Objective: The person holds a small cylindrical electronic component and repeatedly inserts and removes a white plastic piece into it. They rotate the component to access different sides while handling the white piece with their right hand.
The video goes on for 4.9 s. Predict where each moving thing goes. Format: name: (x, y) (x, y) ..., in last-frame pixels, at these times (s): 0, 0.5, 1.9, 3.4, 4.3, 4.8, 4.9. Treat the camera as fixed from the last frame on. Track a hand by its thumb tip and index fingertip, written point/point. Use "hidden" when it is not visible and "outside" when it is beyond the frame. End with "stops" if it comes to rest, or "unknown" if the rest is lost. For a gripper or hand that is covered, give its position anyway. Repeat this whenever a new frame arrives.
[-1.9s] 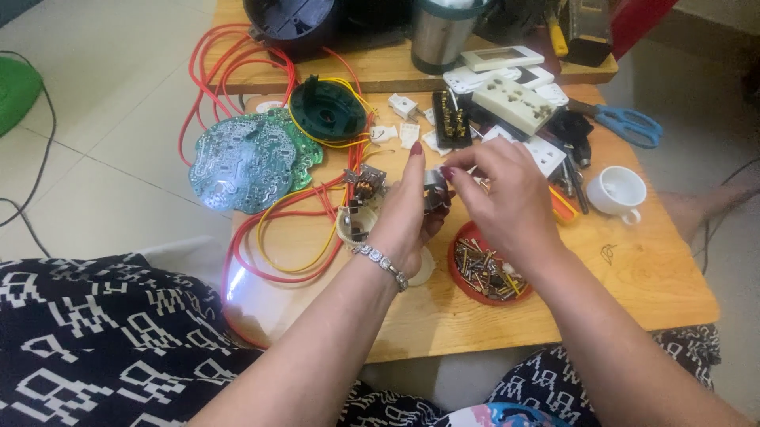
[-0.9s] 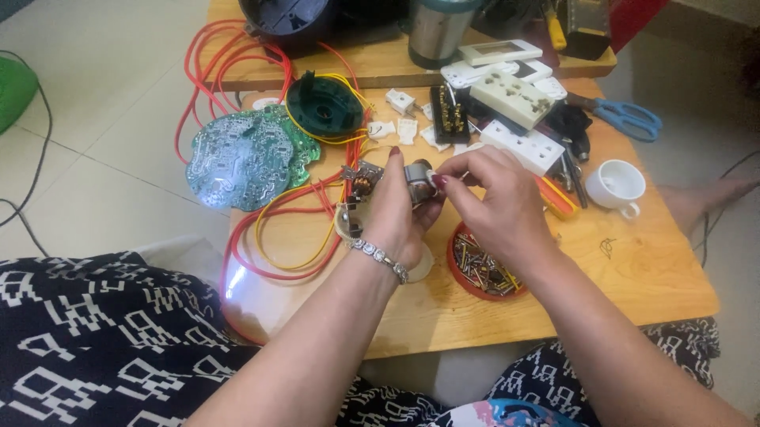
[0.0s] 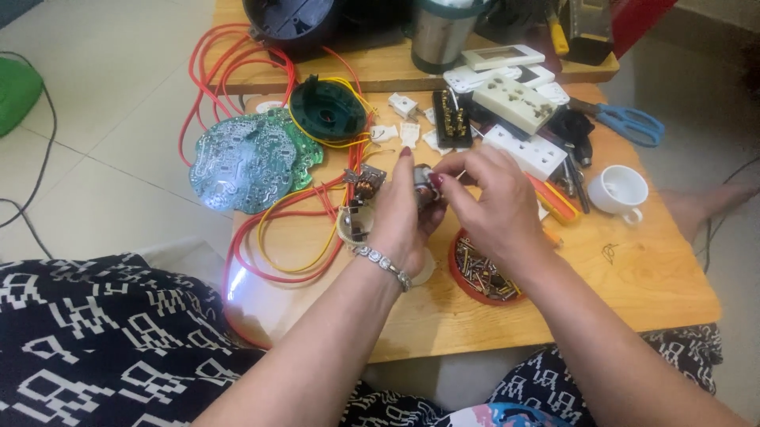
small white wad: (431, 179) (432, 173) (431, 174) (441, 164) stops
left hand: (409, 148)/(424, 173) (408, 143)/(425, 172) (388, 134)/(414, 169) (411, 141)/(424, 167) stops
right hand: (442, 177)/(437, 174) (447, 173)/(440, 167) (446, 176)/(438, 172) (456, 169)/(447, 162) (456, 168)/(452, 161) (465, 164)/(451, 152) (459, 165)/(450, 155)

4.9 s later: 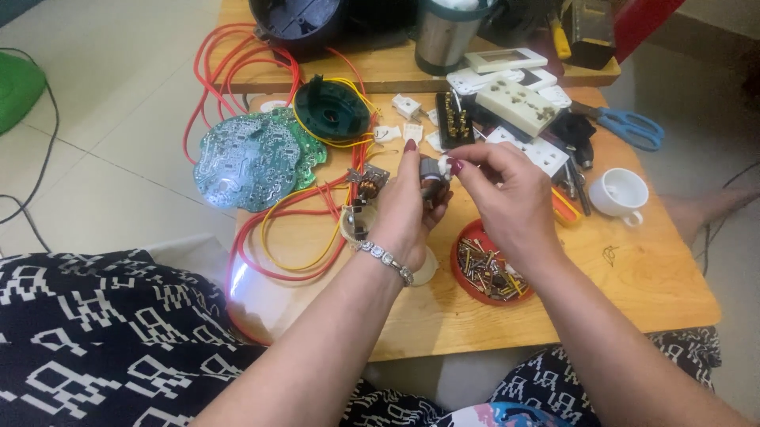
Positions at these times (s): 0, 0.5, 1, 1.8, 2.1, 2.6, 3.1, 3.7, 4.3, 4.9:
small white wad: (445, 164) (437, 162) (440, 162) (462, 144) (447, 162) (443, 165) stops
left hand: (413, 138)/(426, 172) (414, 138)/(431, 172) (420, 143)/(440, 175) (421, 141)/(443, 172) (418, 142)/(442, 172) (416, 140)/(437, 173) (415, 144)/(429, 169) (417, 144)/(430, 172) (416, 141)/(431, 168) (418, 147)/(431, 175)
right hand: (462, 166)/(452, 155) (456, 161)/(442, 154) (454, 161)/(449, 156) (471, 148)/(461, 134) (460, 162)/(453, 153) (458, 168)/(452, 162) (464, 169)/(455, 161) (452, 166)/(444, 157) (458, 166)/(453, 160) (456, 166)/(446, 163)

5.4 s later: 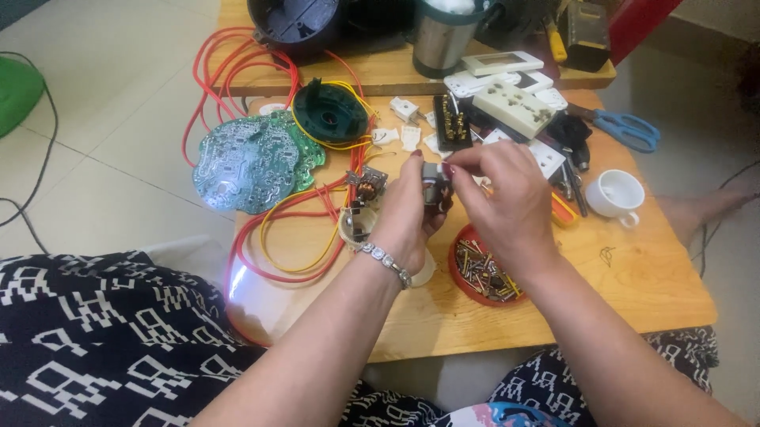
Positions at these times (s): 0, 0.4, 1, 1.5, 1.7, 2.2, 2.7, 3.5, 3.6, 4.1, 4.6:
left hand: (419, 148)/(430, 176) (415, 146)/(427, 173) (414, 146)/(430, 170) (423, 128)/(433, 163) (432, 142)/(435, 167) (431, 148)/(434, 168) (423, 143)/(429, 164) (424, 138)/(427, 161) (422, 138)/(427, 161) (430, 143)/(437, 163) (433, 145)/(441, 168)

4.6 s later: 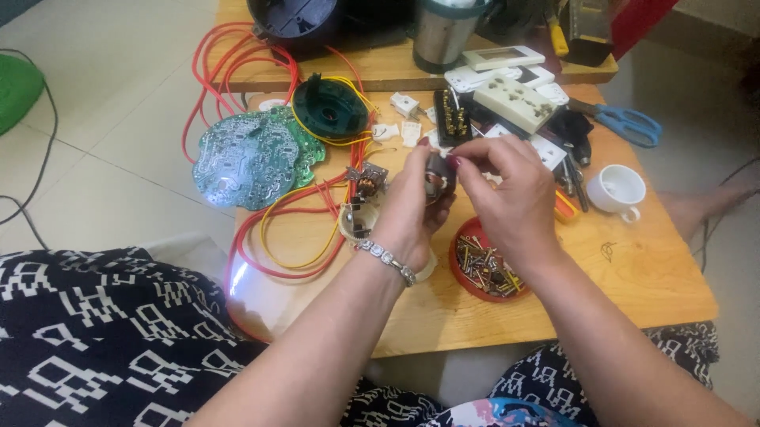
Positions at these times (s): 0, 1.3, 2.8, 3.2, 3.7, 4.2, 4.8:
gray motor stator with copper coils: (438, 177) (426, 176) (421, 184) (420, 183) (423, 187) (425, 184) (423, 176)
small white wad: (445, 153) (436, 162) (429, 167) (427, 164) (431, 167) (434, 164) (438, 170)
left hand: (432, 142)/(440, 165) (415, 127)/(424, 155) (412, 135)/(420, 168) (405, 150)/(418, 168) (413, 152)/(418, 181) (411, 147)/(426, 175) (409, 136)/(428, 161)
right hand: (462, 157)/(453, 153) (451, 166)/(445, 162) (443, 172)/(435, 167) (441, 172)/(435, 165) (444, 168)/(433, 161) (449, 171)/(436, 159) (448, 172)/(443, 164)

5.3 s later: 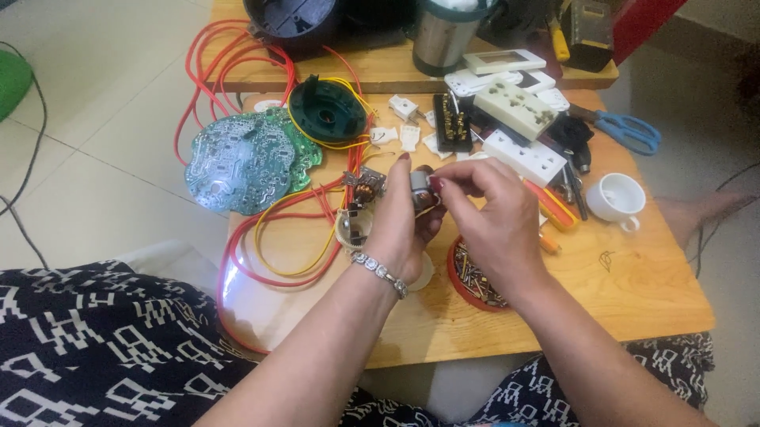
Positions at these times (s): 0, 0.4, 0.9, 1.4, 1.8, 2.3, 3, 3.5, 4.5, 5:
left hand: (408, 150)/(430, 175) (402, 150)/(431, 170) (418, 141)/(439, 173) (408, 135)/(429, 169) (391, 151)/(424, 169) (394, 157)/(422, 174) (401, 157)/(439, 181) (406, 139)/(433, 171) (405, 139)/(433, 178) (408, 147)/(434, 183)
right hand: (442, 181)/(433, 174) (448, 178)/(435, 172) (451, 176)/(442, 160) (454, 176)/(443, 166) (455, 178)/(442, 171) (448, 181)/(441, 176) (444, 183)/(436, 179) (460, 177)/(453, 173) (451, 182)/(445, 170) (446, 184)/(439, 176)

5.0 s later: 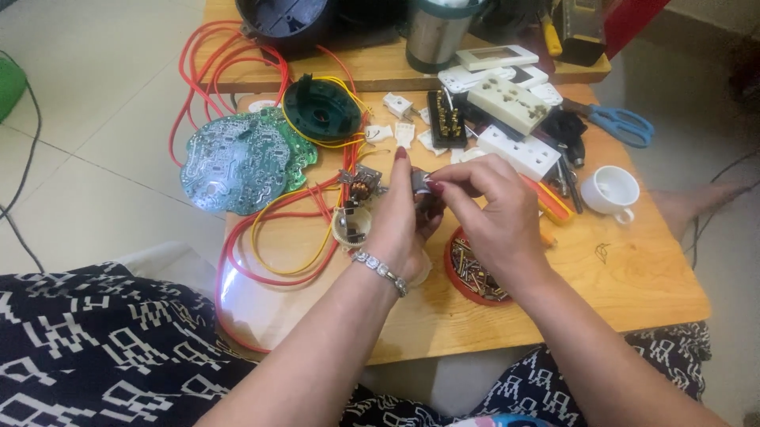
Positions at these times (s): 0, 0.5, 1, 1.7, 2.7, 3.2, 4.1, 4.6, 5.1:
gray motor stator with copper coils: (424, 192) (424, 194) (426, 192) (428, 192) (419, 193) (402, 181) stops
small white wad: (427, 180) (426, 180) (440, 172) (441, 166) (454, 154) (426, 175) (417, 182) stops
left hand: (403, 146)/(430, 182) (403, 149)/(433, 185) (396, 136)/(421, 176) (400, 153)/(422, 178) (378, 140)/(419, 159) (375, 141)/(392, 154) (378, 144)/(392, 152) stops
right hand: (441, 183)/(434, 175) (439, 182)/(433, 176) (449, 174)/(444, 166) (452, 171)/(443, 161) (461, 159)/(457, 147) (433, 181)/(431, 169) (432, 190)/(419, 182) (425, 193)/(422, 185) (425, 190)/(421, 187)

